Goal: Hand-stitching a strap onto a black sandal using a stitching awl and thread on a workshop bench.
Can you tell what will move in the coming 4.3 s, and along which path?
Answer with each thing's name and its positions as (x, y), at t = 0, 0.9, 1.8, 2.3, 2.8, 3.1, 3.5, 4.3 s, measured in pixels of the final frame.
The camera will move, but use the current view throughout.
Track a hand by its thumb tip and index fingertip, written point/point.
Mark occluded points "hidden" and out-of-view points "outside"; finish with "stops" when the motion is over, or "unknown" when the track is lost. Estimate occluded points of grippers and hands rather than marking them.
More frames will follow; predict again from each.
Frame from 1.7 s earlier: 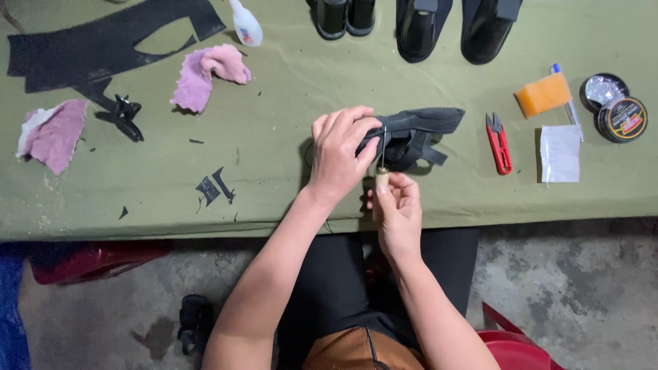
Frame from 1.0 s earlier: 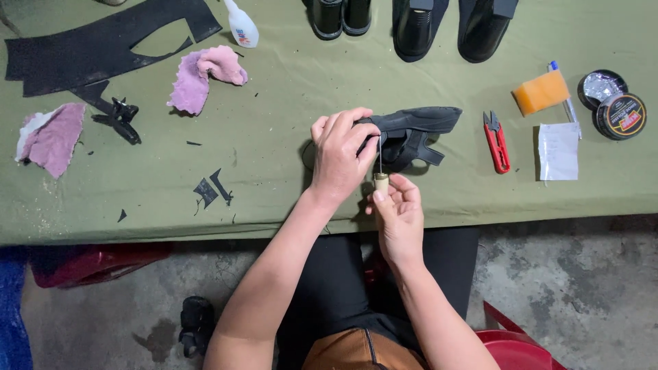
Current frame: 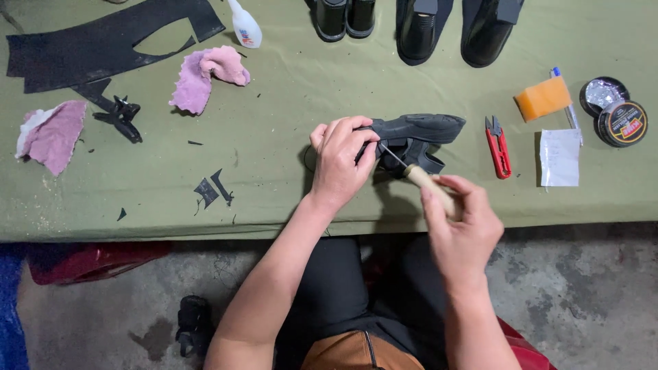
black sandal: (393, 141) (391, 136) (391, 134) (387, 135) (388, 136) (390, 135) (389, 135) (375, 150)
wooden-handled stitching awl: (419, 177) (426, 143) (436, 105) (435, 134) (424, 154) (399, 182) (378, 197) (381, 117)
left hand: (375, 141)/(375, 142) (375, 141)/(378, 135) (360, 139)/(374, 126) (364, 138)/(371, 128) (368, 138)/(373, 129) (371, 140)/(374, 128) (369, 140)/(373, 129) (367, 144)/(351, 134)
right hand: (427, 188)/(444, 176) (438, 139)/(457, 130) (466, 85)/(472, 89) (456, 134)/(460, 124) (446, 149)/(444, 146) (413, 191)/(405, 172) (375, 213)/(376, 200) (369, 136)/(382, 124)

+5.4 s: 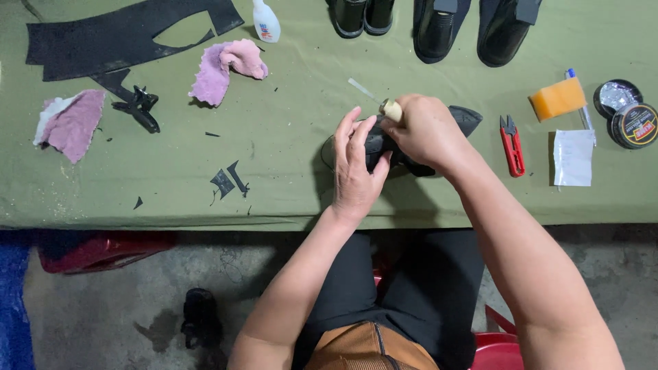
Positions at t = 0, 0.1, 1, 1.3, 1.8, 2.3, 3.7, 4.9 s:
black sandal: (389, 142) (391, 143) (394, 145) (389, 141) (390, 139) (405, 132) (403, 134) (417, 137)
wooden-handled stitching awl: (390, 108) (400, 100) (419, 100) (405, 142) (419, 129) (513, 77) (427, 119) (492, 57)
black thread: hidden hidden hidden hidden (382, 126) (435, 101) (525, 132) (464, 127)
left hand: (388, 150)/(371, 119) (388, 150)/(370, 118) (389, 157)/(364, 129) (390, 160)/(366, 133) (386, 154)/(361, 127) (382, 145)/(370, 115) (386, 138)/(386, 116) (392, 141)/(404, 120)
right hand: (385, 125)/(393, 123) (387, 124)/(395, 120) (397, 132)/(401, 105) (401, 154)/(404, 140) (401, 133)/(402, 132) (466, 88)/(473, 81) (416, 134)/(424, 134) (472, 75)/(487, 90)

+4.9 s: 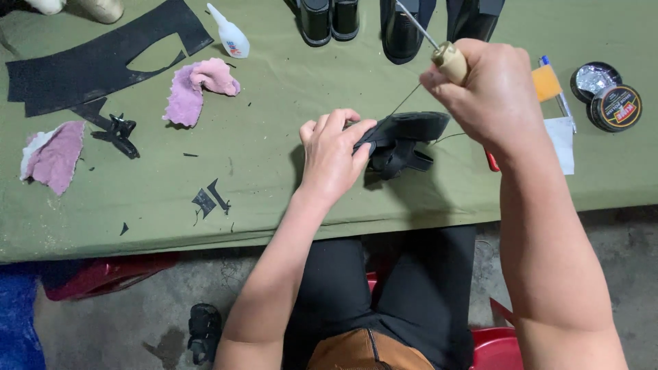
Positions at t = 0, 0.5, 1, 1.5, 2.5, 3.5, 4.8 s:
black sandal: (389, 141) (381, 137) (388, 136) (385, 141) (385, 138) (384, 139) (380, 131)
wooden-handled stitching awl: (446, 58) (500, 125) (408, 214) (388, 204) (382, 193) (385, 195) (374, 178)
black thread: (432, 128) (441, 146) stops
left hand: (364, 147)/(374, 125) (357, 136)/(364, 126) (375, 141)/(374, 136) (366, 138)/(367, 137) (358, 134)/(360, 125) (359, 132)/(361, 123) (350, 141)/(350, 121)
right hand: (430, 77)/(446, 91) (461, 138)/(467, 127) (392, 221)/(386, 218) (389, 210)/(376, 200) (385, 195)/(374, 191) (393, 192)/(375, 187) (379, 181)/(367, 178)

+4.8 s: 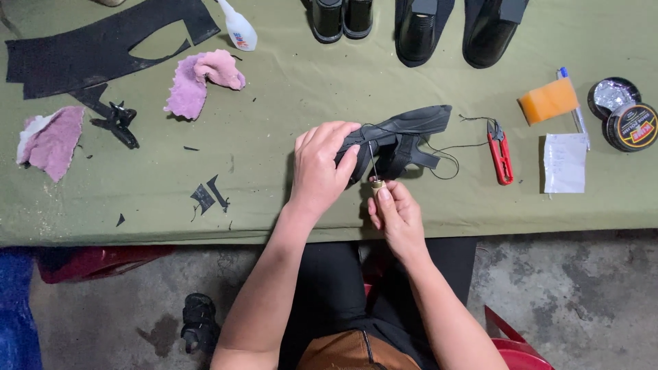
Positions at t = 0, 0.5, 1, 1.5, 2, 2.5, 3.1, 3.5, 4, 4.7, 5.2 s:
wooden-handled stitching awl: (378, 186) (377, 185) (377, 185) (380, 185) (376, 182) (374, 182) (374, 178) (371, 174) (376, 174) stops
right hand: (383, 189)/(371, 185) (373, 190)/(377, 183) (378, 188)/(370, 186) (381, 187)/(368, 185) (378, 186)/(370, 185) (372, 188)/(378, 179) (370, 184)/(379, 174) (372, 177)/(365, 169) (374, 180)/(374, 174) (372, 179)/(385, 169) (374, 178)/(375, 173)

